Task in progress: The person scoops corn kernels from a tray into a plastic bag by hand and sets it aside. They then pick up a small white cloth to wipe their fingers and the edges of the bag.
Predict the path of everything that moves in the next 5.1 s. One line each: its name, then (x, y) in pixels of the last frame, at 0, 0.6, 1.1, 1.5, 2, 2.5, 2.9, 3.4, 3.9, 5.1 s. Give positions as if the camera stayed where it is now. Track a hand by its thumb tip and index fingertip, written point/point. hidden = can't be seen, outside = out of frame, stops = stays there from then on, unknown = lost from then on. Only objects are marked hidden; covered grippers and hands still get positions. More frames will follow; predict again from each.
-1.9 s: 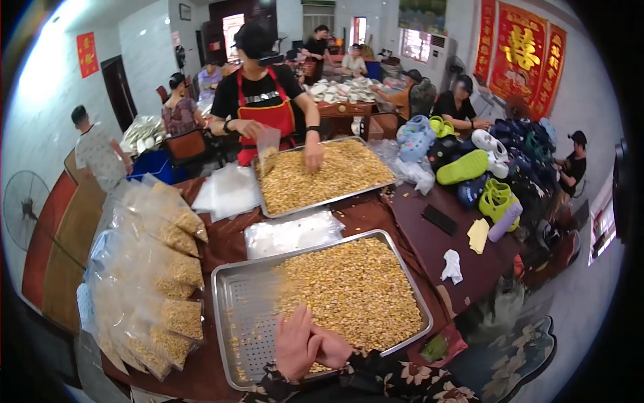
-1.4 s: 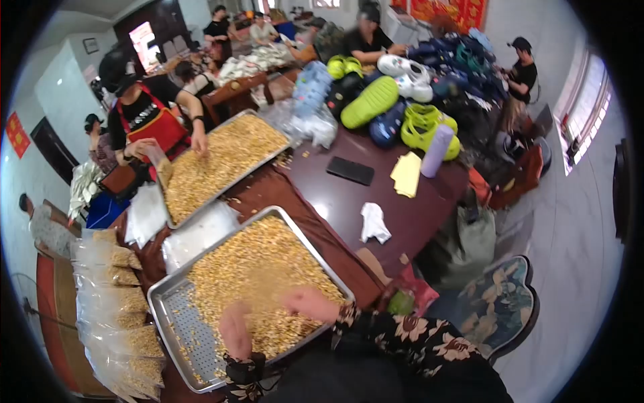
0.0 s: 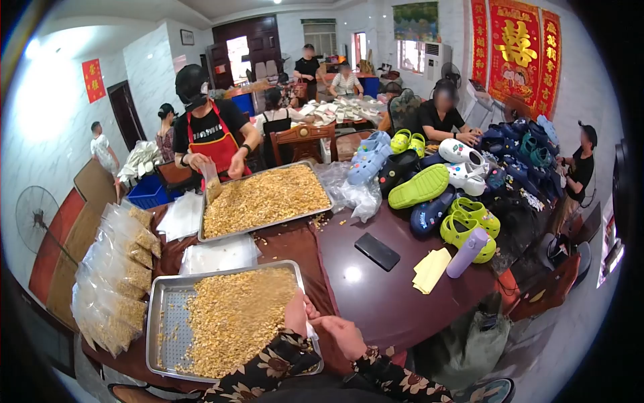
small white cloth: (310, 328) (308, 335) (311, 333) (313, 331) (314, 337) (315, 315) (322, 345) (306, 325) (301, 300) (294, 301)
left hand: (299, 288)/(308, 301) (304, 287)/(307, 307) (314, 304)/(310, 308) (304, 295)/(317, 308) (294, 296)/(301, 308) (316, 315)/(311, 311) (319, 309)/(325, 320) (299, 297)/(315, 300) (290, 290)/(300, 299) (279, 289)/(291, 294)
right hand: (320, 324)/(313, 317) (309, 322)/(307, 322) (313, 302)/(293, 306) (309, 313)/(300, 313) (301, 321)/(296, 321) (323, 308)/(334, 304) (311, 323)/(306, 323) (304, 317)/(305, 314) (294, 306)/(290, 303) (292, 317)/(283, 309)

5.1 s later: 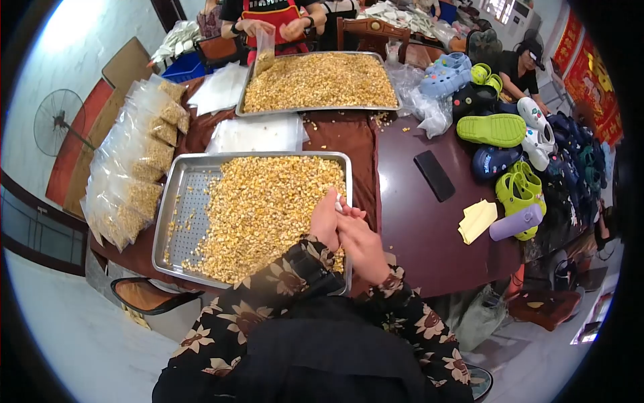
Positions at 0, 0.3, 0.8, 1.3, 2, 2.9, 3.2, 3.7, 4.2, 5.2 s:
small white cloth: (339, 206) (342, 225) (348, 224) (352, 207) (373, 224) (352, 253) (352, 253) (354, 247) (356, 230) (354, 246)
left hand: (332, 189)/(346, 199) (338, 187)/(350, 199) (345, 191)/(370, 201) (338, 193)/(356, 198) (366, 212)/(371, 205) (350, 231)/(350, 228) (349, 233)/(351, 230) (345, 230)/(346, 226) (349, 227)/(349, 220) (351, 224)/(351, 222)
right hand: (345, 232)/(335, 219) (387, 210)/(365, 205) (378, 204)/(363, 208) (363, 210)/(359, 207) (386, 207)/(378, 206) (367, 227)/(365, 221) (367, 227)/(364, 221) (368, 225)/(366, 220) (365, 222)/(365, 212) (365, 221)/(362, 210)

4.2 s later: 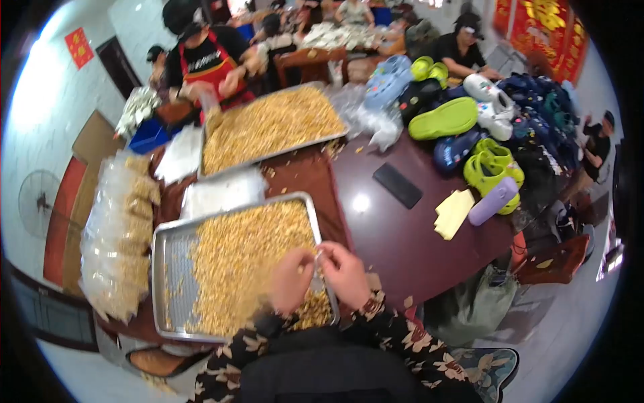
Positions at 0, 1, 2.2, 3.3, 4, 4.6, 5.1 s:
small white cloth: (318, 266) (322, 280) (325, 271) (320, 272) (317, 272) (320, 273) (322, 269)

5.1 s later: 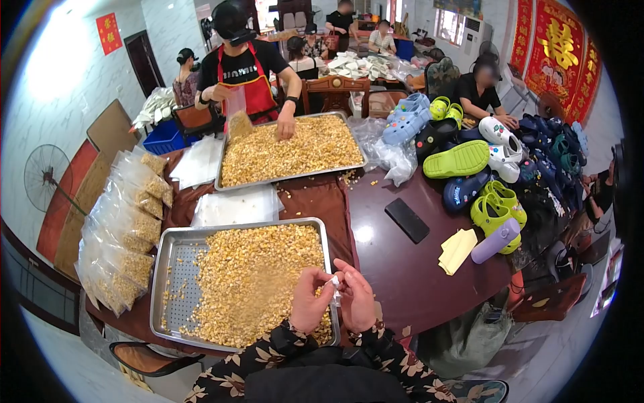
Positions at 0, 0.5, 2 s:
right hand: (348, 274)/(337, 263) (352, 273)/(337, 263) (330, 284)/(332, 269)

